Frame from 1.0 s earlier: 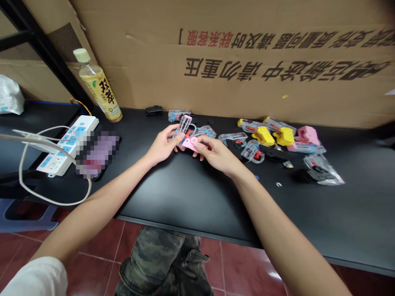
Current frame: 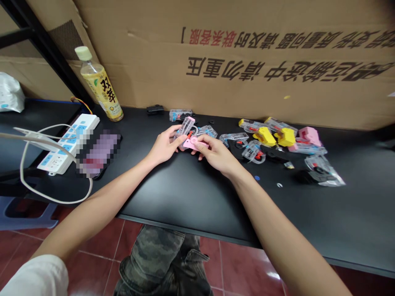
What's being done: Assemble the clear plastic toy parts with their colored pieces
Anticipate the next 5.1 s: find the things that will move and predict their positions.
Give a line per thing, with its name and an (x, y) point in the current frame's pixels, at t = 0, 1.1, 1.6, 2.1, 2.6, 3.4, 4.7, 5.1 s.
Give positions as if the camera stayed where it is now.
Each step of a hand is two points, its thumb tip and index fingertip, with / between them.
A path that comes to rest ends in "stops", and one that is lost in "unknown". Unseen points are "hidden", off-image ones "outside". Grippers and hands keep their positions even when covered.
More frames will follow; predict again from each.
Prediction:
clear toy gun body with pink tip: (186, 127) (187, 130) (187, 129) (188, 134) (187, 132) (182, 124) (228, 119) (228, 124)
pink plastic toy piece: (191, 143) (191, 144) (193, 141) (193, 140) (192, 138) (182, 143) (239, 119) (239, 123)
left hand: (190, 136)/(187, 128) (190, 140)/(189, 130) (193, 150)/(189, 121) (193, 150)/(192, 128) (190, 144)/(187, 126) (175, 124)/(178, 121) (169, 131)/(171, 124) (177, 138)/(180, 132)
right hand: (190, 141)/(193, 146) (190, 142)/(196, 140) (192, 142)/(197, 136) (192, 144)/(195, 126) (195, 139)/(195, 131) (186, 153)/(183, 146) (240, 117)/(248, 123) (244, 119)/(244, 123)

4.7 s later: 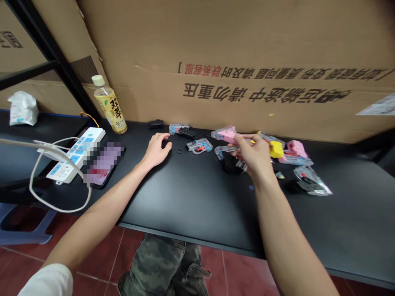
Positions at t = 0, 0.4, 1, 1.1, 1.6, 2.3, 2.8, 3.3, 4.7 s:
pink plastic toy piece: (229, 135) (230, 138) (227, 141) (226, 140) (222, 140) stops
left hand: (169, 143)/(171, 137) (176, 150)/(179, 145) (180, 155)/(183, 151) (181, 156)/(184, 152) (179, 155)/(183, 150) (180, 156)/(185, 154) (181, 154)/(184, 153) (183, 152)/(187, 150) (177, 140)/(175, 129)
right hand: (231, 132)/(239, 138) (236, 134)/(236, 137) (234, 139)/(236, 142) (233, 140)/(235, 142) (231, 139)/(232, 138) (217, 145)/(213, 141) (216, 141)/(212, 139) (185, 160)/(182, 151) (186, 164)/(187, 163)

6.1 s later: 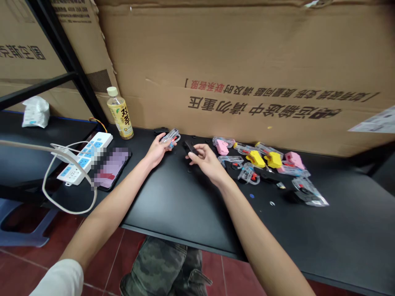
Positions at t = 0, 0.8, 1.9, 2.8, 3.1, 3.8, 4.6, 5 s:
clear toy gun body with blue parts: (171, 138) (177, 137) (185, 144) (186, 144) (187, 144) (187, 145) (181, 140) (177, 139)
left hand: (171, 140)/(167, 132) (175, 142)/(174, 137) (184, 148)/(184, 141) (186, 151)/(186, 145) (187, 151)/(187, 146) (187, 152)/(186, 147) (182, 147)/(182, 140) (178, 146)/(177, 142)
right hand: (187, 152)/(194, 148) (185, 157)/(188, 150) (189, 153)/(191, 154) (188, 154)/(192, 154) (189, 153)/(192, 154) (188, 152)/(193, 154) (194, 148)/(198, 148) (206, 143)/(210, 144)

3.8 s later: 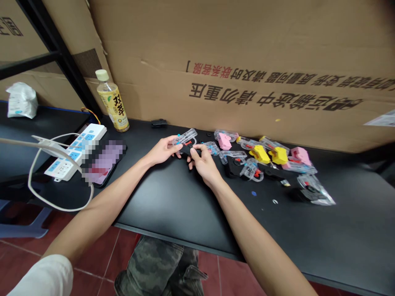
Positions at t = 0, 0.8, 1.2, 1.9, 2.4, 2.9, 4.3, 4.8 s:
clear toy gun body with blue parts: (186, 138) (180, 133) (176, 132) (181, 134) (180, 137) (180, 138) (180, 149) (186, 152)
left hand: (186, 146)/(185, 141) (181, 141)/(181, 133) (177, 140)/(175, 135) (180, 139)/(180, 130) (186, 152)/(180, 130) (188, 158)/(184, 130) (184, 157)/(179, 144) (186, 164)/(188, 149)
right hand: (187, 147)/(193, 149) (194, 142)/(199, 142) (208, 136)/(212, 138) (189, 149)/(192, 140) (193, 146)/(195, 136) (189, 150)/(192, 138) (194, 159)/(191, 155) (197, 149)/(197, 147)

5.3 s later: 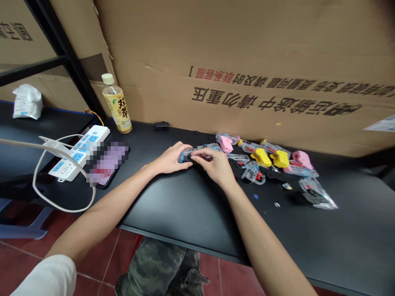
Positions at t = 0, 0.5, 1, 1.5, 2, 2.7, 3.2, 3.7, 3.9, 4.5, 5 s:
clear toy gun body with blue parts: (186, 155) (189, 152) (191, 151) (191, 152) (191, 151) (191, 152) (191, 151) (191, 151) (196, 150) (176, 140) (177, 139)
black plastic toy grip piece: (189, 160) (193, 156) (193, 156) (192, 157) (192, 156) (192, 157) (192, 156) (193, 155) (191, 154) (173, 134) (172, 131)
left hand: (191, 165)/(194, 150) (190, 157)/(193, 147) (189, 157)/(195, 148) (185, 156)/(194, 149) (184, 156)/(193, 149) (184, 156)/(193, 150) (184, 156)/(193, 150) (184, 155)/(193, 149) (189, 159)/(196, 143) (180, 138)/(179, 136) (174, 132)/(176, 132)
right hand: (192, 155)/(191, 156) (193, 153)/(194, 148) (191, 155)/(194, 149) (188, 155)/(192, 151) (188, 155)/(192, 151) (189, 156)/(193, 151) (190, 157)/(193, 151) (190, 155)/(193, 151) (191, 151)/(196, 148) (205, 138)/(203, 138) (199, 143)/(201, 142)

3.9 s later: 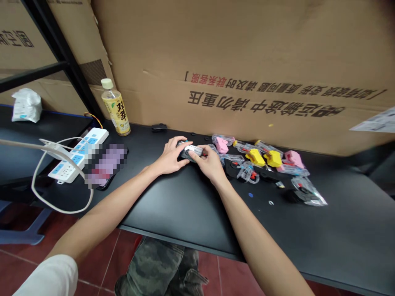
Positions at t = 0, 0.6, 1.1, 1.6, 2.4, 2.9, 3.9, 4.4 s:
clear toy gun body with blue parts: (193, 151) (173, 142) (174, 141) (182, 146) (186, 154) (188, 154) stops
black plastic toy grip piece: (188, 155) (170, 136) (169, 133) (178, 139) (185, 145) stops
left hand: (187, 160)/(192, 144) (177, 140)/(176, 138) (171, 134)/(174, 134) (179, 140)/(182, 139) (189, 148)/(188, 145) (188, 150)/(187, 146) stops
right hand: (188, 152)/(193, 149) (201, 140)/(200, 140) (196, 144)/(198, 143) (190, 149)/(191, 147) (188, 150)/(194, 148) (185, 153)/(190, 149) (185, 154)/(192, 152) (185, 154)/(193, 153)

